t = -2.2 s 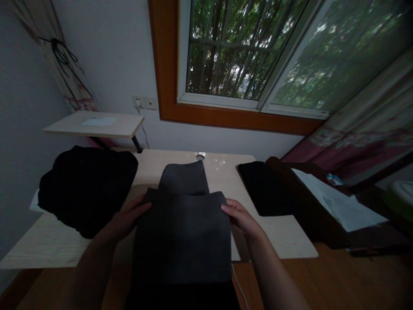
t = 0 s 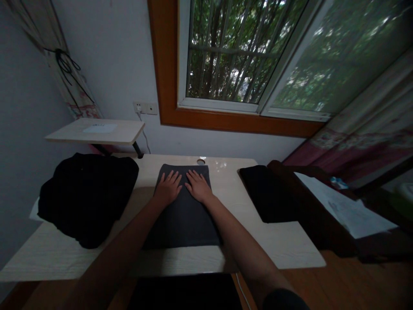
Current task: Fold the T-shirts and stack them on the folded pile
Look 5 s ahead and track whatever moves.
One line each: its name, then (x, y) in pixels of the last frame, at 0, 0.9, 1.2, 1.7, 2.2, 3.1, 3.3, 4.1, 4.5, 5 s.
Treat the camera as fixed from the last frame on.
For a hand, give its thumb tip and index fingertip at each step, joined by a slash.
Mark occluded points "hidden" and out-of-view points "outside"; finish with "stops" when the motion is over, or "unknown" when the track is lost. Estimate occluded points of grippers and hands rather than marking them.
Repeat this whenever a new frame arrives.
left hand: (181, 186)/(184, 177) (172, 211)/(176, 198) (172, 228)/(178, 211) (163, 235)/(166, 219) (179, 195)/(183, 184) (167, 186)/(167, 176) (159, 193)/(160, 183) (145, 202)/(155, 188) stops
right hand: (186, 184)/(186, 174) (192, 202)/(192, 187) (190, 228)/(187, 210) (214, 232)/(210, 214) (189, 201)/(188, 188) (201, 182)/(202, 174) (204, 191)/(202, 183) (214, 208)/(208, 201) stops

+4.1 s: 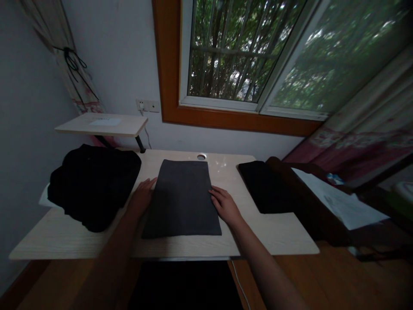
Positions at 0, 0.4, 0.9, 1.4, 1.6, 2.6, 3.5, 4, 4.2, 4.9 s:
left hand: (148, 191)/(157, 179) (147, 191)/(155, 180) (147, 191)/(155, 180) (150, 189)/(156, 180) (150, 190)/(157, 181) (152, 189)/(160, 184) (152, 191)/(163, 184) (153, 199)/(164, 189) (152, 203)/(164, 192) (156, 205)/(165, 202)
right hand: (213, 197)/(208, 191) (214, 197)/(208, 191) (214, 196)/(209, 191) (214, 197)/(209, 191) (214, 197)/(209, 191) (215, 196)/(210, 191) (218, 198)/(210, 191) (217, 203)/(211, 193) (217, 204)/(210, 193) (216, 205)/(210, 204)

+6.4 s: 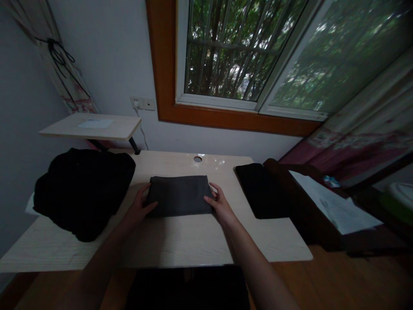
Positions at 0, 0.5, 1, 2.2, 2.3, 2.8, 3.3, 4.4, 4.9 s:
dark gray T-shirt: (179, 196) (180, 204) (180, 230) (177, 183) (177, 164) (179, 191) (180, 199) (179, 211) (179, 219)
left hand: (158, 201)/(150, 185) (142, 223)/(142, 192) (145, 213)/(146, 201) unknown
right hand: (206, 198)/(211, 185) (220, 210)/(212, 196) (209, 207)/(209, 202) (208, 174)/(214, 157) (209, 168)/(217, 149) (206, 202)/(209, 183) (203, 193)/(210, 178) (208, 209)/(203, 207) (207, 206)/(203, 204)

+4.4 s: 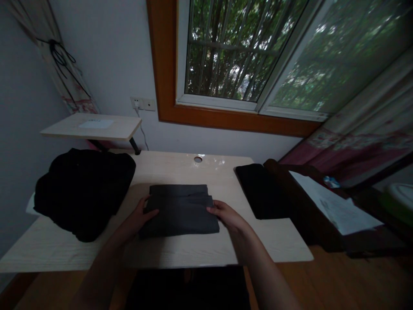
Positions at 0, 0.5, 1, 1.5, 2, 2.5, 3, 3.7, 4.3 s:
dark gray T-shirt: (179, 211) (180, 220) (180, 214) (179, 213) (178, 210) stops
left hand: (160, 208)/(153, 196) (159, 213)/(152, 194) (157, 197)/(154, 191) (152, 194)/(151, 191) (153, 191)/(149, 188) (159, 200)/(154, 185) (160, 196)/(153, 179) (159, 191)/(164, 180) (172, 197)/(173, 187)
right hand: (208, 209)/(204, 207) (208, 206)/(203, 204) (204, 195)/(206, 187) (204, 191)/(207, 189) (202, 188)/(203, 186) (202, 192)/(204, 188) (203, 188)/(205, 186) (206, 183)/(202, 177) (185, 197)/(186, 184)

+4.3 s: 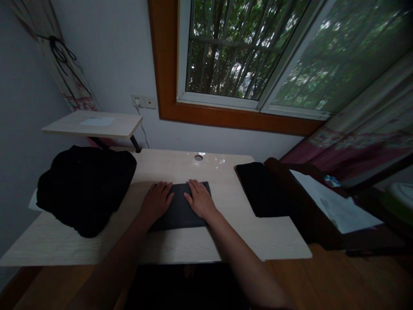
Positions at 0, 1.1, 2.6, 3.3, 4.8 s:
left hand: (172, 195)/(173, 185) (155, 185)/(150, 178) (147, 198)/(142, 188) (152, 186)/(150, 178) (161, 194)/(161, 185)
right hand: (185, 195)/(186, 182) (212, 188)/(212, 180) (208, 192)/(206, 186) (210, 190)/(206, 183) (193, 194)/(196, 182)

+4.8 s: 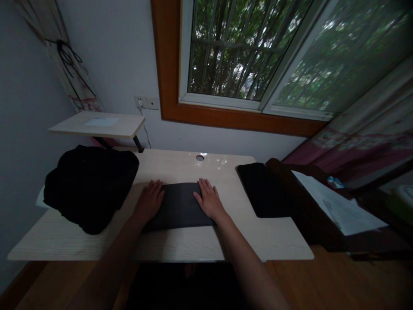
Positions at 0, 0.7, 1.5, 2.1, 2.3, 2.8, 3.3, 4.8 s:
left hand: (163, 193)/(163, 184) (158, 190)/(160, 182) (167, 227)/(174, 208) (152, 227)/(164, 212) (163, 232)/(171, 215) (154, 223)/(167, 207) (153, 198)/(147, 184) (179, 218)/(184, 201)
right hand: (195, 193)/(198, 181) (203, 195)/(206, 183) (206, 227)/(201, 210) (215, 222)/(208, 212) (216, 221)/(208, 211) (216, 216)/(210, 208) (229, 191)/(226, 194) (197, 201)/(198, 188)

